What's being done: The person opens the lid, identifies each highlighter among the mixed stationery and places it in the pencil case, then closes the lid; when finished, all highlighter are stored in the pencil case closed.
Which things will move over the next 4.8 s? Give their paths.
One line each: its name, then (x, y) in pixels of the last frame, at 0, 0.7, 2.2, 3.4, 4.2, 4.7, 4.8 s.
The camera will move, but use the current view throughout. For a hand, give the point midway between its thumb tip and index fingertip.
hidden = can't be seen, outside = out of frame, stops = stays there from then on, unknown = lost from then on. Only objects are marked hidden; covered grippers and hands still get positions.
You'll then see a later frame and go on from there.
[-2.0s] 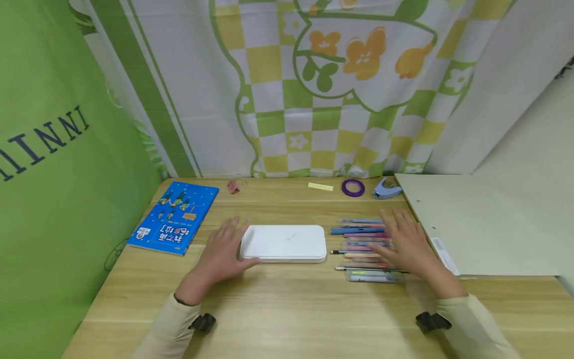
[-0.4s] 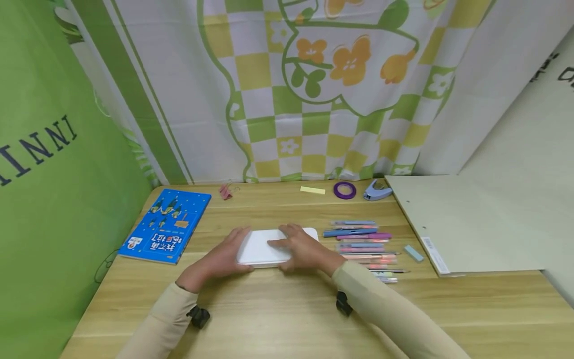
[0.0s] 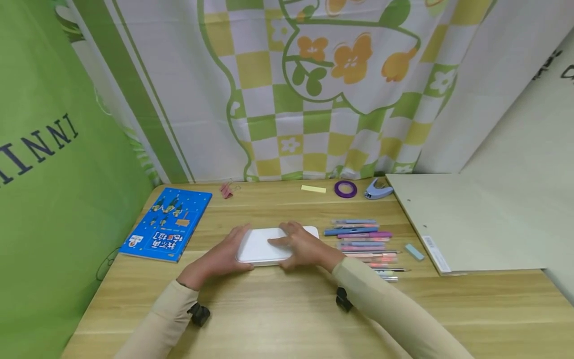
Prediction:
blue highlighter: (355, 221) (355, 221) hidden (356, 221) (354, 219) (317, 224) (306, 230)
right hand: (279, 252) (282, 245) (328, 199) (360, 218) (360, 217) (322, 223) (313, 227)

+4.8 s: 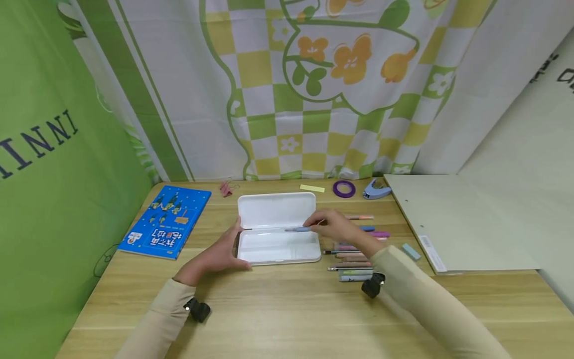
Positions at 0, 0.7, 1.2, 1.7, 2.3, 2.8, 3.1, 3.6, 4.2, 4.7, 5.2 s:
blue highlighter: (304, 229) (285, 244) stops
orange highlighter: (353, 217) (353, 217) (353, 217) (353, 217) (352, 217) (351, 207) (338, 209) (288, 237) stops
right hand: (311, 226) (290, 241) (315, 224) (356, 212) (361, 216) (362, 208) (348, 209) (299, 234) (302, 235) (334, 220) (370, 231)

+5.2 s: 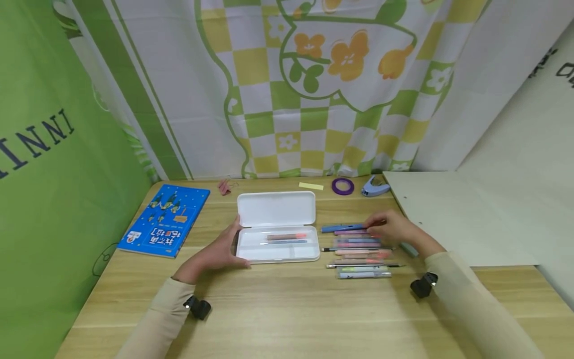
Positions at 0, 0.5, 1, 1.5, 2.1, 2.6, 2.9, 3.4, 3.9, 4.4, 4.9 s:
coral highlighter: (358, 236) (358, 236) (358, 236) (343, 226) (287, 236) stops
lavender-blue highlighter: (359, 240) (359, 240) (359, 240) (359, 240) (359, 240) (359, 240) (359, 240) (359, 240) (358, 242) (355, 236) (300, 239)
right hand: (369, 228) (364, 233) (361, 234) (346, 227) (292, 234) (291, 235) (309, 231) (355, 235) (365, 238) (363, 234) (315, 235)

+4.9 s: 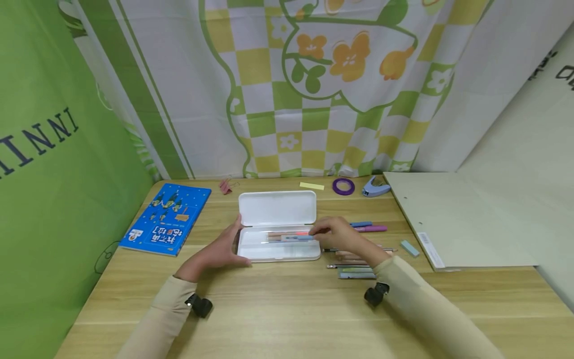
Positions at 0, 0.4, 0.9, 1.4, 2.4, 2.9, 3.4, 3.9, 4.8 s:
lavender-blue highlighter: (301, 238) (289, 237) stops
pink highlighter: (359, 246) (359, 246) (359, 246) (359, 246) (356, 245) (334, 234) (289, 231) stops
right hand: (316, 235) (297, 234) (297, 233) (333, 227) (359, 244) (335, 232) (297, 228) (294, 229) (350, 244)

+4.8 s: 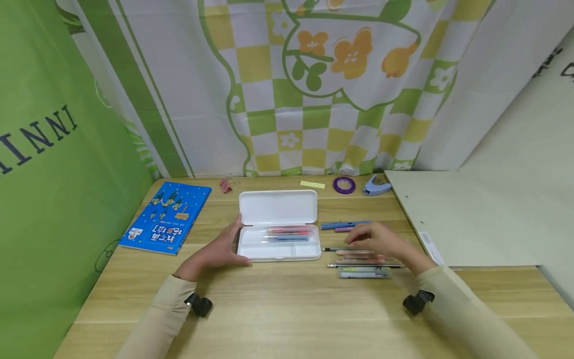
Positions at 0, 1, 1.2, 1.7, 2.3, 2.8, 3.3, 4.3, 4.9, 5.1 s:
orange highlighter: (363, 256) (364, 256) (365, 256) (356, 248) (280, 248) (269, 252) stops
orange highlighter: (361, 261) (361, 261) (361, 261) (361, 261) (361, 261) (361, 261) (361, 261) (360, 262) (327, 245) (293, 246)
right hand: (351, 243) (364, 255) (364, 254) (355, 246) (282, 246) (268, 250) (292, 245) (364, 260) (334, 246) (304, 245)

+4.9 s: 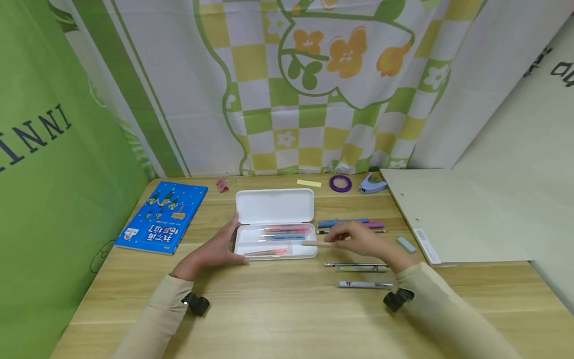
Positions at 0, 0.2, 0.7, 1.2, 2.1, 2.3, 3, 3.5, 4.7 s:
orange highlighter: (324, 243) (290, 245) (268, 246) stops
gray highlighter with white barrel: (364, 285) (364, 285) (364, 285) (364, 285) (364, 285) (364, 284) (357, 275) (284, 240) (269, 251)
right hand: (331, 244) (300, 244) (276, 245) (274, 248) (341, 265) (355, 278) (350, 273) (282, 242) (267, 247)

